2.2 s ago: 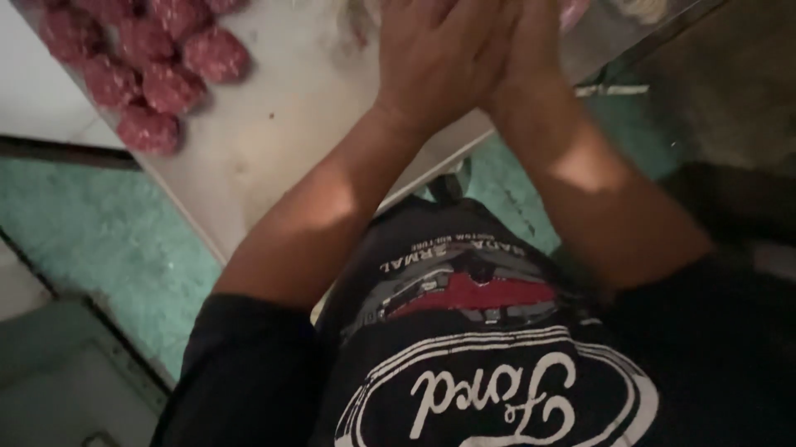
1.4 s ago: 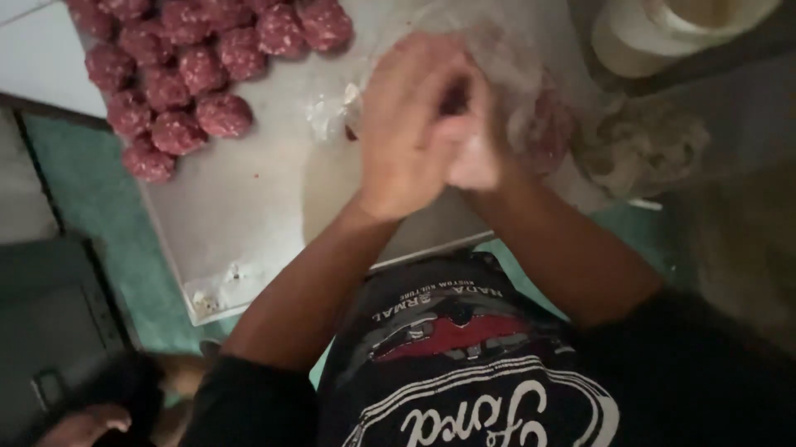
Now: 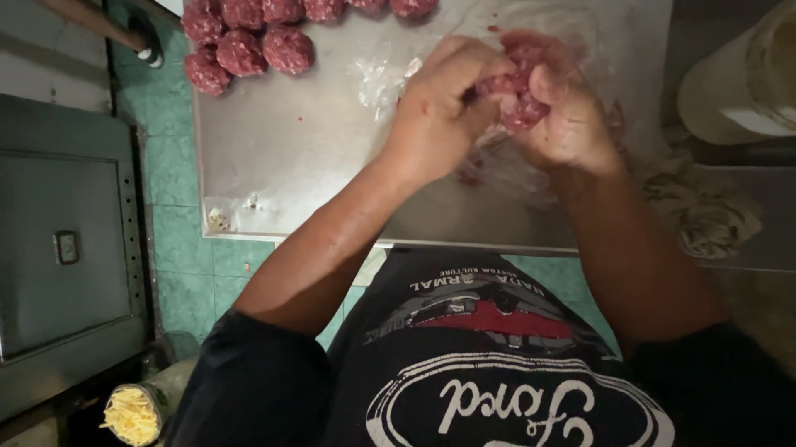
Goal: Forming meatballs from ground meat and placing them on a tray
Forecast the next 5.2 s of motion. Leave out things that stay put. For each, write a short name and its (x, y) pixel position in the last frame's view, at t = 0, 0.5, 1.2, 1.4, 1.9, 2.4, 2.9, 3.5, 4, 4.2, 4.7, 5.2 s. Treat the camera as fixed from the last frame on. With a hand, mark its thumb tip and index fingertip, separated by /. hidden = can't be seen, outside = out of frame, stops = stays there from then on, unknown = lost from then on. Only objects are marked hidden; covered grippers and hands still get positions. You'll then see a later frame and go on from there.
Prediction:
ground meat ball: (520, 89) (584, 72) (447, 104) (397, 116) (316, 135) (318, 43) (333, 39) stops
clear plastic bag of ground meat: (522, 118) (522, 118) (522, 118) (522, 118) (522, 118) (503, 97) (545, 104) (541, 101) (522, 89) (537, 102) (500, 103) (561, 99)
left hand: (500, 103)/(515, 66) (462, 100)/(478, 70) (417, 90)/(439, 40) (415, 137)/(421, 106) (325, 121)/(327, 103) (370, 77)/(370, 65) (480, 38)/(483, 31) (396, 128)/(395, 122) (550, 137)/(560, 135) (533, 129)/(536, 107) (509, 152)/(510, 139) (571, 129)/(581, 106)
right hand: (534, 78)/(503, 37) (620, 57)/(584, 25) (493, 61)/(432, 54) (460, 98)/(438, 84) (335, 109)/(333, 74) (485, 126)/(489, 128) (581, 166)/(570, 171) (523, 144)/(531, 126) (561, 79)/(541, 63) (602, 97)/(595, 62) (529, 135)/(509, 110) (640, 97)/(656, 53)

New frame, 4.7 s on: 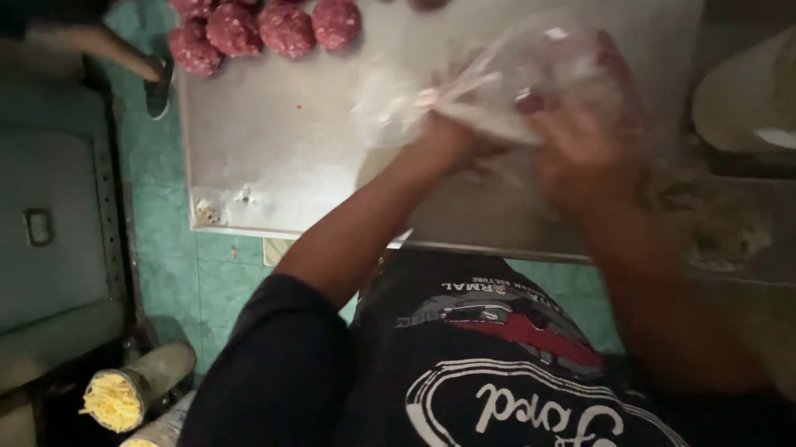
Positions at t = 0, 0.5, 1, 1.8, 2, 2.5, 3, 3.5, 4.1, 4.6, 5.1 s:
ground meat ball: hidden hidden hidden (522, 148) (527, 149) (563, 144) (554, 162) (567, 159) (573, 140) (570, 144) (566, 147)
clear plastic bag of ground meat: (516, 99) (574, 97) (537, 102) (531, 114) (525, 113) (549, 108) stops
left hand: (520, 151)/(522, 137) (583, 128)/(594, 104) (585, 117)/(586, 108) (524, 167)/(532, 127) (525, 177)/(531, 140) (556, 178)/(567, 129) (535, 168)/(553, 135) (542, 153)/(559, 159) (554, 122)/(574, 85) (558, 127)/(578, 113) (544, 119)/(588, 109)
right hand: (546, 136)/(526, 109) (664, 101)/(686, 55) (592, 116)/(604, 116) (567, 120)/(561, 76) (562, 113)/(549, 91) (622, 142)/(564, 109) (561, 155)/(570, 116) (575, 145)/(594, 108) (626, 136)/(563, 85) (606, 117)/(566, 96) (630, 111)/(573, 78)

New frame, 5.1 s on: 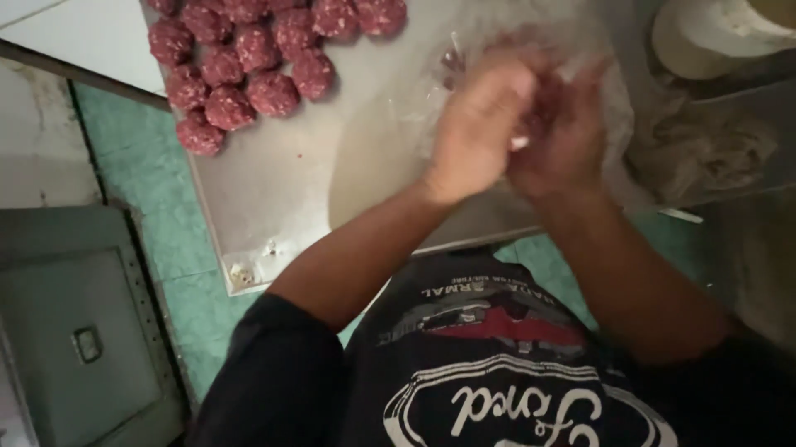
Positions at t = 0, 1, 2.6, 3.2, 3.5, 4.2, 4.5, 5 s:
ground meat ball: (541, 109) (542, 88) hidden hidden (381, 151) (365, 90) (358, 65) (358, 65)
clear plastic bag of ground meat: (522, 81) (522, 81) (522, 81) (522, 81) (522, 81) (522, 81) (537, 96) (523, 79)
left hand: (512, 89)/(548, 71) (513, 110)/(524, 100) (414, 194)/(393, 149) (442, 195)/(430, 194) (366, 169)/(372, 136) (415, 72)/(419, 64) (515, 130)/(519, 104) (557, 128)/(556, 106)
right hand: (586, 61)/(526, 51) (543, 98)/(530, 57) (459, 121)/(403, 115) (399, 182)/(376, 181) (386, 184)/(379, 134) (544, 131)/(571, 94) (566, 149)/(592, 75) (589, 111)/(593, 101)

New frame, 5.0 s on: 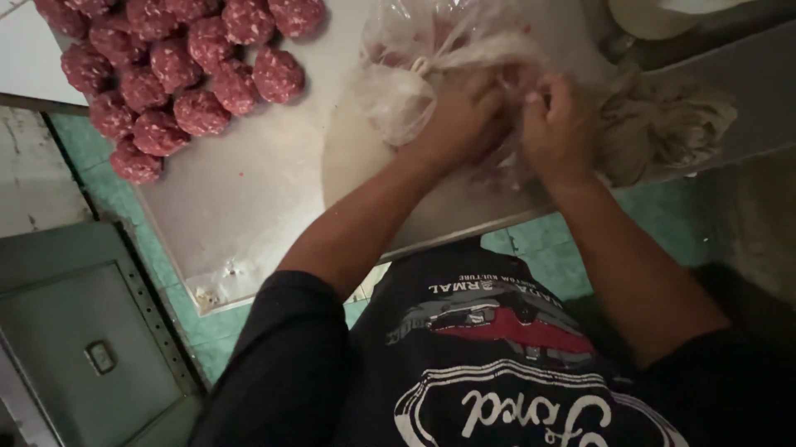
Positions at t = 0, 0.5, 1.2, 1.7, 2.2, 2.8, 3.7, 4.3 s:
ground meat ball: hidden hidden hidden (423, 112) (446, 92) (446, 105) (503, 103) (511, 113)
clear plastic bag of ground meat: (466, 68) (469, 82) (458, 79) (440, 100) (437, 93) (442, 99) stops
left hand: (507, 118)/(504, 94) (522, 124)/(520, 109) (457, 128)/(458, 90) (422, 115)/(411, 98) (445, 125)/(433, 76) (400, 121)/(382, 86) (426, 124)/(421, 116) (453, 124)/(450, 104)
right hand: (536, 99)/(541, 87) (517, 97)/(528, 79) (468, 134)/(459, 111) (450, 115)/(443, 103) (438, 105)/(445, 74) (452, 119)/(443, 85) (542, 45)/(482, 62) (548, 51)/(487, 64)

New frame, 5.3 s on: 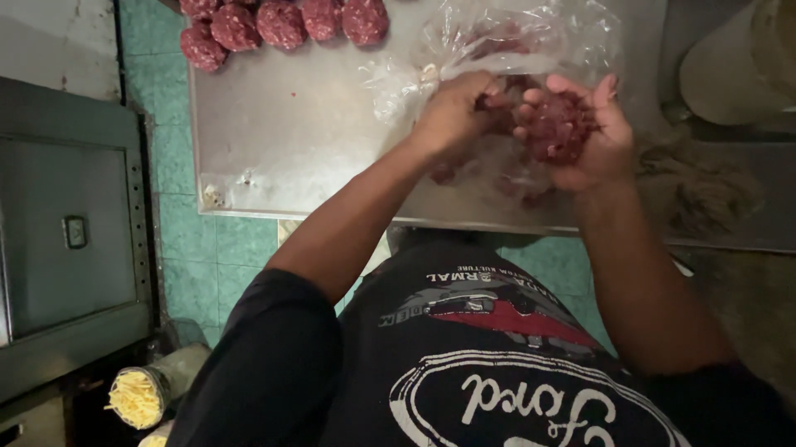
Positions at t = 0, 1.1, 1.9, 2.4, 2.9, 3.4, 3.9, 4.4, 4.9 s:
ground meat ball: (560, 127) (521, 148) hidden hidden (404, 97) (449, 105) (494, 113) outside (414, 13)
clear plastic bag of ground meat: (504, 87) (504, 87) (504, 87) (504, 87) (504, 87) (504, 87) (504, 87) (510, 94) (525, 78)
left hand: (500, 110)/(499, 111) (528, 107)/(525, 114) (420, 130)/(435, 135) (339, 120)/(346, 108) (335, 111)/(368, 66) (464, 127)/(479, 113) (472, 130)/(487, 83) outside (490, 115)/(510, 96)
right hand: (608, 82)/(553, 80) (552, 91)/(516, 99) (438, 92)/(393, 81) (389, 79)/(350, 64) (424, 87)/(392, 72) (497, 98)/(458, 94) (510, 76)/(464, 64) (452, 131)/(461, 129) (532, 73)/(533, 83)

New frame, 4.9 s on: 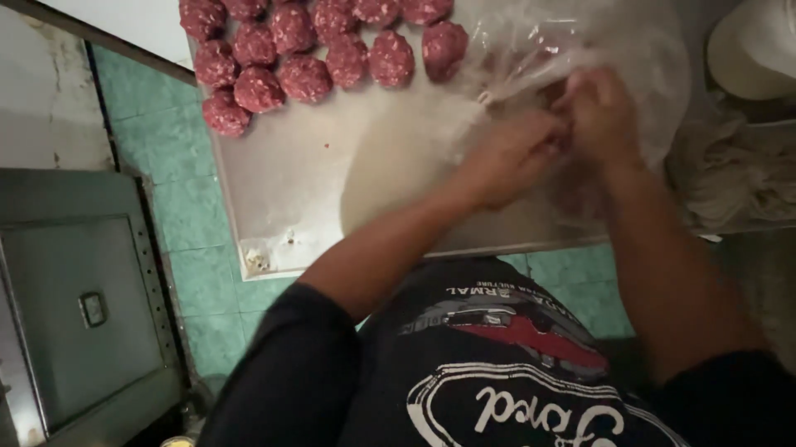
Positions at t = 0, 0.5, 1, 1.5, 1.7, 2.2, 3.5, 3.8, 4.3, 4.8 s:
ground meat ball: hidden hidden hidden hidden hidden (540, 131) (590, 106) (580, 101) (618, 80) (584, 100)
clear plastic bag of ground meat: (572, 93) (562, 88) (552, 93) (560, 91) (560, 99) (544, 118) (598, 162) stops
left hand: (549, 138)/(566, 116) (549, 82)/(546, 76) (561, 132)/(543, 62) (573, 120)/(556, 102) (553, 132)/(551, 111) (528, 134)/(525, 134) (591, 94)/(618, 48) (553, 99)/(581, 64) (550, 93)/(551, 73) (604, 121)/(579, 50)
right hand: (570, 85)/(570, 93) (568, 87)/(596, 61) (601, 61)/(591, 48) (586, 79)/(586, 72) (580, 92)/(579, 80) (559, 139)/(547, 105) (594, 80)/(573, 54) (583, 91)/(572, 88) (620, 86)/(609, 53) (635, 45)/(571, 43)

